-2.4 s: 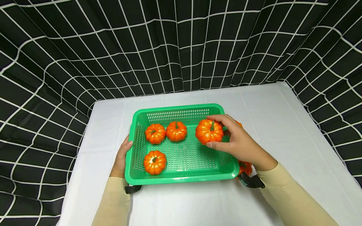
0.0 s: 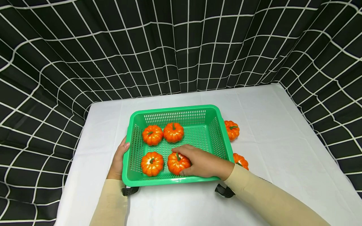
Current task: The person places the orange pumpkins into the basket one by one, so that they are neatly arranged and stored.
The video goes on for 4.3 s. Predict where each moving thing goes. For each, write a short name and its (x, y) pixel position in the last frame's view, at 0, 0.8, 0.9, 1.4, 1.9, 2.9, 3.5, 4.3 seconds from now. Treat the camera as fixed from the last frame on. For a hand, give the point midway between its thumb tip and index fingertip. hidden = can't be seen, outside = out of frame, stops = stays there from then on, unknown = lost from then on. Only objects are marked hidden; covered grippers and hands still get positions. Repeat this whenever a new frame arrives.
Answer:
right hand: (179, 162) (179, 160) (179, 158) (178, 154) (179, 148) (190, 137) (204, 130) (219, 123)

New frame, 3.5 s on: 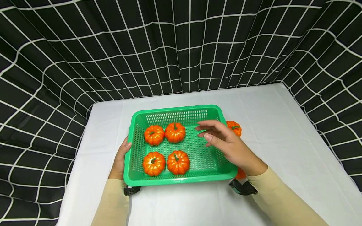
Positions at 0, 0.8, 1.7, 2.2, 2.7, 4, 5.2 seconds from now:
right hand: (206, 130) (221, 123) (238, 115) (240, 116) (238, 121) (236, 127) (240, 123)

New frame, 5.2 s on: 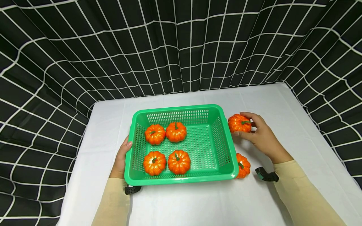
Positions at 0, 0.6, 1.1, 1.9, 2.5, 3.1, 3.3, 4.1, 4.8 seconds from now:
small orange pumpkin: (239, 124) (239, 122) (240, 121) (236, 119) (232, 119) (224, 121) (219, 122) (209, 124) (203, 121)
right hand: (241, 123) (242, 120) (243, 118) (239, 117) (235, 117) (227, 119) (222, 121) (211, 122) (204, 121)

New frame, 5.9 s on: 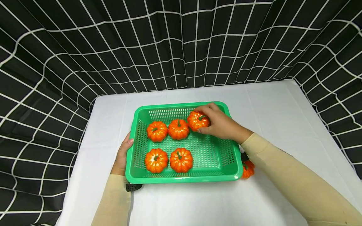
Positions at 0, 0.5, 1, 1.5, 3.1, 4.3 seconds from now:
small orange pumpkin: (199, 121) (199, 124) (199, 126) stops
right hand: (199, 121) (200, 124) (200, 127) (201, 128) (206, 112) (220, 115)

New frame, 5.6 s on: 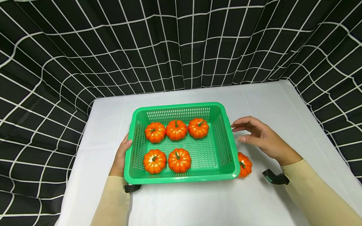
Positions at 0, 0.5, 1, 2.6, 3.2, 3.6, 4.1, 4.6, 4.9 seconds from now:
small orange pumpkin: (243, 165) (243, 165) (243, 166) (245, 168) (244, 172) (244, 171) (248, 167) (253, 159) (256, 155)
right hand: (241, 131) (243, 149) (242, 159) (248, 158) (243, 165) (244, 165) (250, 161) (257, 153) (260, 149)

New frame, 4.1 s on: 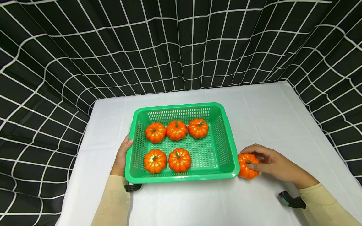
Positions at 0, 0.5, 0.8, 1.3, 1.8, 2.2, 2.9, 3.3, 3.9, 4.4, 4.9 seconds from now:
small orange pumpkin: (248, 166) (253, 158) (255, 155) (256, 150) (253, 144) (249, 142) (235, 144) (224, 148) (210, 152) (201, 153) (202, 155)
right hand: (249, 160) (257, 152) (259, 149) (260, 144) (257, 139) (253, 138) (240, 139) (229, 142) (213, 147) (202, 150) (202, 153)

